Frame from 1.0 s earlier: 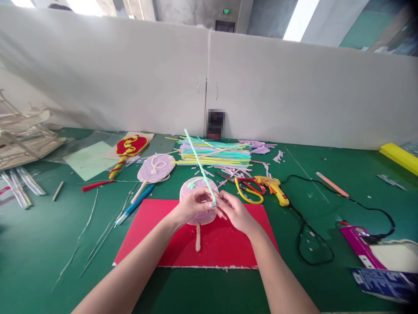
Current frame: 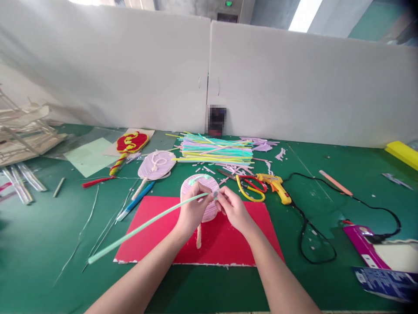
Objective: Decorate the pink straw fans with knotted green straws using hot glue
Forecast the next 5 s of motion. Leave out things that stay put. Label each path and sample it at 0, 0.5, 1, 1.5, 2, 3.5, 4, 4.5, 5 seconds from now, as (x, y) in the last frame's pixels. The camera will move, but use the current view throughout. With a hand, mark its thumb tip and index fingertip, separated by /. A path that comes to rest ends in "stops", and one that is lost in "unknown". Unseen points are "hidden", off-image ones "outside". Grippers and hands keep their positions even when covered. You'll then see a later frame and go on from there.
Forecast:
mint green pipe cleaner straw: (157, 218) (157, 193) (159, 192) (176, 173) (187, 172) (164, 173) (181, 164) (197, 149) (193, 154)
left hand: (215, 192)/(210, 196) (216, 193)/(209, 191) (211, 189)/(209, 192) (213, 192)/(211, 192) (211, 201)/(211, 205) (210, 200)/(209, 208) (211, 197)/(208, 204) (209, 193)/(207, 197) (207, 191)/(206, 196)
right hand: (217, 194)/(217, 202) (218, 194)/(217, 202) (217, 196)/(216, 201) (217, 196)/(215, 203) (218, 192)/(218, 199) (217, 192)/(216, 198) (218, 191)/(217, 200) (219, 191)/(213, 196) (216, 200)/(208, 192)

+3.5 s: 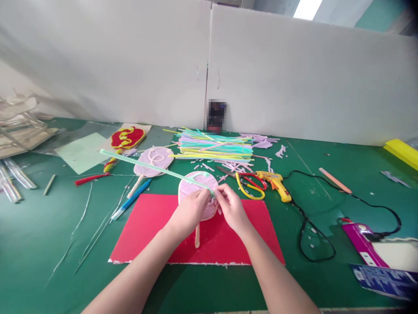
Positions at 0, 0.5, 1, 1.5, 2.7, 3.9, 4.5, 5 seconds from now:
mint green pipe cleaner straw: (161, 170) (178, 161) (195, 145) (191, 150) (188, 151) (195, 157) (192, 144) (211, 141)
left hand: (209, 198)/(208, 206) (210, 196)/(206, 202) (207, 191)/(206, 195) (206, 189)/(205, 195) (207, 189)/(206, 195) (206, 189)/(206, 195) (209, 192)/(209, 194) (209, 194)/(208, 198)
right hand: (216, 191)/(215, 196) (217, 189)/(216, 198) (218, 189)/(212, 194) (215, 198)/(207, 190) (214, 196)/(208, 193) (216, 193)/(213, 194) (215, 193)/(213, 197) (214, 194)/(214, 201)

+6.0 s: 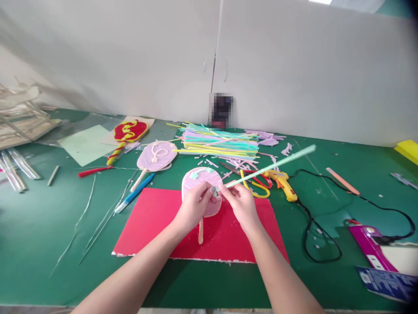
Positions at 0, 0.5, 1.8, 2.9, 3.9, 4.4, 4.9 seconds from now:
mint green pipe cleaner straw: (265, 169) (266, 171) (283, 188) (265, 175) (251, 160) (253, 168) (276, 178)
left hand: (213, 188)/(213, 199) (212, 190)/(211, 202) (213, 190)/(215, 195) (214, 192)/(217, 197) (212, 197)/(211, 201) (211, 199)/(212, 204) (212, 193)/(212, 201)

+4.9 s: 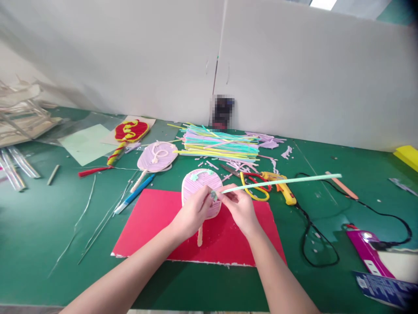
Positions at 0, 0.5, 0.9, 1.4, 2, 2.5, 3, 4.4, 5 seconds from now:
mint green pipe cleaner straw: (276, 182) (273, 178) (256, 177) (240, 158) (173, 189) (183, 162) (163, 213) (177, 181) (214, 148)
right hand: (219, 193)/(219, 194) (223, 189)/(222, 190) (226, 187)/(225, 188) (225, 190)/(221, 188) (216, 197)/(210, 193) (216, 195)/(216, 188) (215, 199)/(215, 197) (214, 198)/(214, 199) (218, 192)/(216, 193)

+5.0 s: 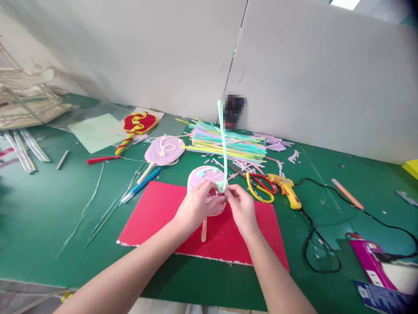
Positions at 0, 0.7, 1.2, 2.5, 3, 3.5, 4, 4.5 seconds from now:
mint green pipe cleaner straw: (224, 146) (217, 146) (228, 151) (243, 159) (235, 163) (236, 165) (254, 156) (234, 149)
left hand: (221, 198)/(217, 194) (217, 195)/(216, 199) (211, 188)/(213, 189) (215, 191)/(215, 197) (215, 194)/(215, 201) (214, 194)/(212, 204) (220, 199)/(218, 198) (219, 198)/(217, 200)
right hand: (225, 189)/(223, 191) (224, 190)/(221, 192) (221, 192)/(218, 193) (221, 192)/(220, 195) (219, 198)/(218, 201) (218, 201)/(215, 203) (226, 191)/(226, 192) (226, 192)/(225, 192)

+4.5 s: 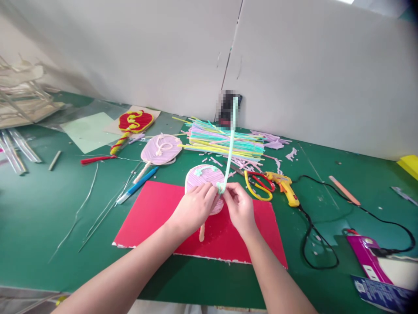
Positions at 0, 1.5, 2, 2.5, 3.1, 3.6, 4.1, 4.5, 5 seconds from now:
mint green pipe cleaner straw: (231, 147) (274, 178) (248, 158) (235, 153) (213, 156) (218, 149) (220, 149) (223, 162) (193, 156)
left hand: (217, 197)/(215, 198) (216, 196)/(211, 200) (215, 198)/(213, 202) (216, 202)/(211, 206) (216, 200)/(212, 204) (214, 192)/(210, 196) (215, 193)/(210, 200) (212, 188)/(215, 181) (215, 188)/(211, 186)

